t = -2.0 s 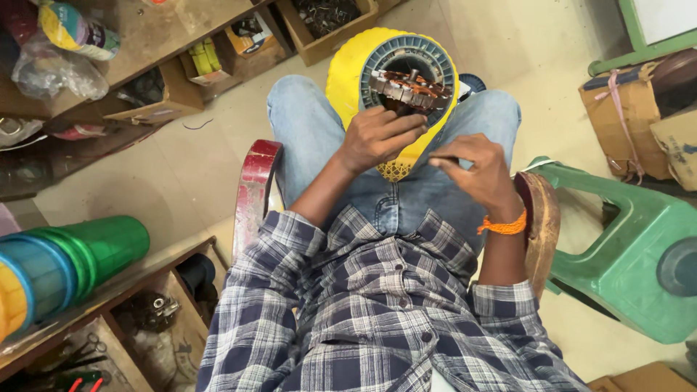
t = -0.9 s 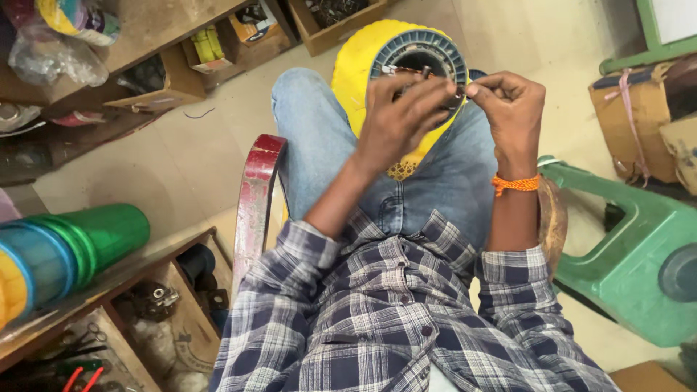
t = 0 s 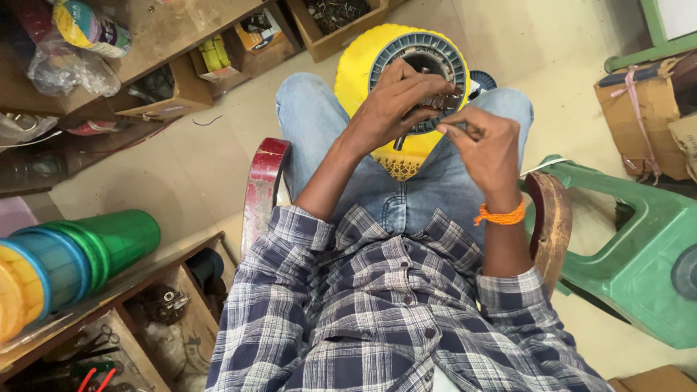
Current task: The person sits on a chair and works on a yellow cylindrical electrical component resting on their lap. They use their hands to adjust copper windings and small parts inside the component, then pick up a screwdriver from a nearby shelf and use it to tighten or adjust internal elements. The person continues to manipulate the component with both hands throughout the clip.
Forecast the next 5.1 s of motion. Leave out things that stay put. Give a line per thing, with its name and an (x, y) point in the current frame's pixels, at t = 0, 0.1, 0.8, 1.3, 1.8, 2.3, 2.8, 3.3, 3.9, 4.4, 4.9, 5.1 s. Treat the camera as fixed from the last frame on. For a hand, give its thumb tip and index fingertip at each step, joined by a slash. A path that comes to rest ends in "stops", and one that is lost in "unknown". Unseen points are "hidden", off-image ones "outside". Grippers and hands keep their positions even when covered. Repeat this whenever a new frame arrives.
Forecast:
thin dark stick tool: (457, 124) (457, 126) (439, 145) (451, 104) (466, 65) (489, 94) (461, 120) (438, 133) (454, 148) (452, 77) (471, 80) (483, 90)
left hand: (437, 119)/(448, 84) (436, 120)/(447, 84) (416, 133)/(421, 129) (415, 121)/(411, 120) (425, 106)/(424, 105) (435, 119)/(455, 59) (432, 117)/(448, 40) (427, 117)/(452, 79) (406, 134)/(415, 124) (416, 115)/(416, 111) (427, 133)/(428, 118) (434, 116)/(454, 73)
right hand: (443, 128)/(449, 123) (441, 127)/(446, 121) (427, 141)/(429, 135) (436, 99)/(441, 94) (446, 64)/(449, 62) (463, 91)/(464, 89) (442, 119)/(447, 117) (429, 125)/(429, 123) (439, 143)/(441, 137) (435, 73)/(442, 73) (453, 78)/(457, 79) (462, 87)/(465, 86)

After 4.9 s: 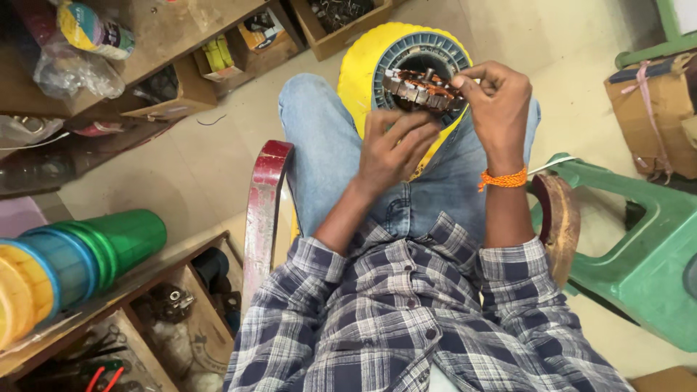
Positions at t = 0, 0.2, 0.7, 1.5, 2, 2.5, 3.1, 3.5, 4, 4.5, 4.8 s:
thin dark stick tool: (477, 81) (488, 91) (464, 127) (460, 150) (456, 86) (462, 74) (463, 76) (470, 76) (478, 117) (447, 135) (451, 145)
left hand: (432, 135)/(433, 120) (439, 118)/(459, 75) (439, 122)/(453, 82) (426, 134)/(425, 130) (422, 119)/(420, 120) (421, 112)/(421, 112) (425, 116)/(426, 118) (435, 122)/(431, 114) (438, 120)/(442, 63) (425, 122)/(445, 110) (427, 136)/(435, 131)
right hand: (458, 79)/(462, 79) (467, 88)/(471, 87) (448, 124)/(454, 118) (445, 150)/(449, 143) (435, 85)/(443, 80) (442, 70)/(448, 73) (444, 72)/(448, 73) (449, 72)/(454, 74) (458, 116)/(463, 112) (439, 125)/(443, 125) (437, 137)/(442, 135)

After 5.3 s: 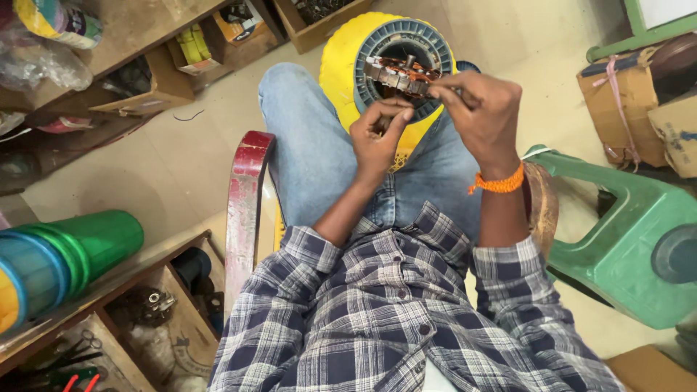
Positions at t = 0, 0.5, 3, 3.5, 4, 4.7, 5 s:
copper-wound motor stator with shaft: (402, 77) (406, 73) (402, 60) stops
thin dark stick tool: (457, 93) (456, 53) hidden hidden (563, 67) (512, 76) outside
left hand: (407, 112)/(403, 113) (412, 95)/(408, 100) (412, 160)/(405, 147) (404, 171)/(404, 156) outside outside outside
right hand: (436, 88)/(443, 84) (434, 53)/(436, 50) unknown

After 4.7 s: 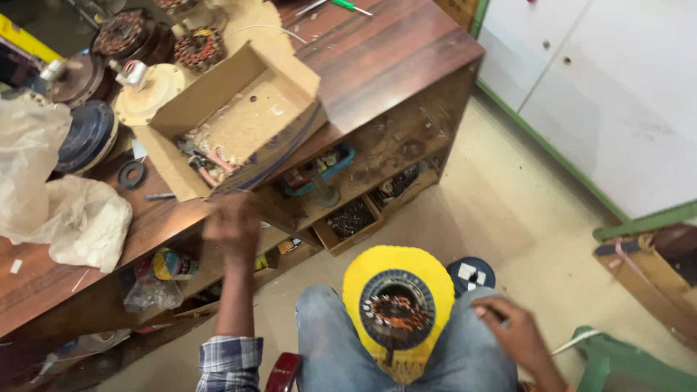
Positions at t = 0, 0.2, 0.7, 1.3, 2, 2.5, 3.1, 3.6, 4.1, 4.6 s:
copper-wound motor stator with shaft: (395, 315) (395, 315) (395, 315) (395, 315) (395, 315) (395, 315) (391, 329) (396, 327) (403, 321) (407, 304)
green-handled screwdriver: (348, 5) (365, 54) (401, 162) (445, 294) outside outside outside (427, 341) (430, 326) (433, 310)
thin dark stick tool: (494, 311) (472, 134) hidden hidden hidden hidden hidden hidden hidden hidden
left hand: (251, 188)/(247, 189) (315, 182)/(319, 163) (333, 183)/(326, 165) (419, 310)/(425, 272) outside (370, 385)/(373, 374) (373, 357)/(372, 342) (343, 377)/(346, 374) (398, 320)/(400, 310) (423, 307)/(421, 298)
right hand: (481, 307)/(477, 300) (454, 138)/(461, 139) unknown

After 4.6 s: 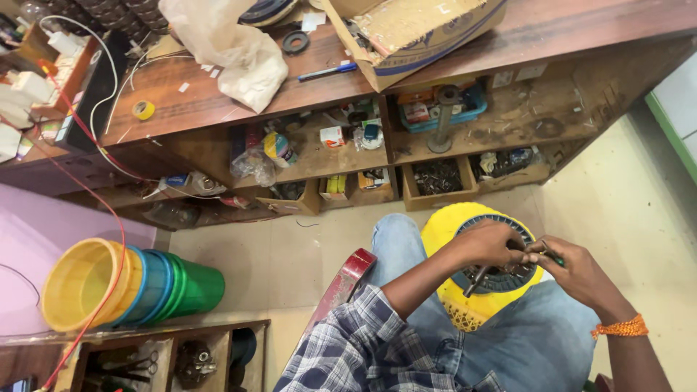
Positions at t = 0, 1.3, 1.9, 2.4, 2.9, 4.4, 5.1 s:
green-handled screwdriver: (551, 256) (579, 254) (572, 274) (566, 271) (549, 261) hidden hidden
left hand: (525, 260)/(520, 255) (486, 224)/(483, 220) (461, 254)/(462, 255) (458, 259)/(459, 260) (450, 256)/(451, 260) (497, 266)/(499, 262) (490, 280)/(512, 259)
right hand: (533, 259)/(529, 253) (554, 244)/(542, 237) (536, 271)/(531, 266) (530, 270)/(524, 261) (518, 270)/(515, 263) (509, 277)/(513, 269) (510, 294)/(511, 286)

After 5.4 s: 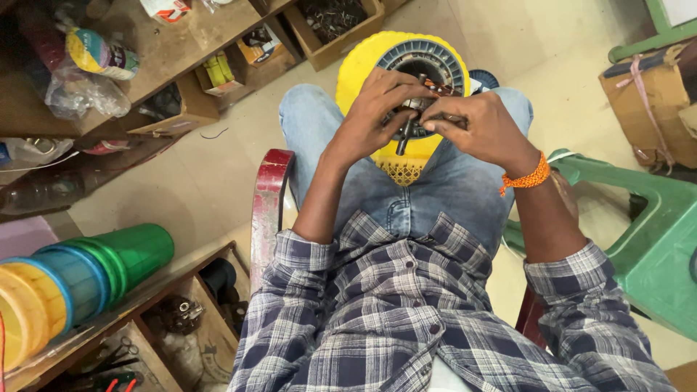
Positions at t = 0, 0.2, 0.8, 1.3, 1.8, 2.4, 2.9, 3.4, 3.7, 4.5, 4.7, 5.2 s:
green-handled screwdriver: hidden hidden hidden hidden hidden hidden hidden (490, 74) (511, 101) hidden hidden hidden
thin dark stick tool: (451, 119) (449, 114) (463, 105) (449, 126) (428, 151) (443, 159) (461, 107) hidden hidden (462, 135) (449, 133) (438, 143)
left hand: (413, 117)/(430, 92) (414, 117)/(427, 95) (425, 110)/(430, 94) (414, 110)/(417, 96) (422, 131)/(432, 89) (426, 139)/(434, 129) (413, 128)/(410, 125) (423, 114)/(421, 117) (427, 124)/(420, 105) (428, 125)/(438, 88) (427, 123)/(437, 92) (414, 122)/(433, 114)
right hand: (430, 127)/(429, 117) (427, 123)/(429, 115) (438, 110)/(438, 105) (428, 130)/(425, 124) (414, 150)/(411, 144) (432, 156)/(430, 149) (440, 106)/(444, 99) (449, 75)/(451, 75) (474, 87)/(478, 88) (439, 139)/(439, 134) (432, 131)/(436, 127) (424, 138)/(427, 133)

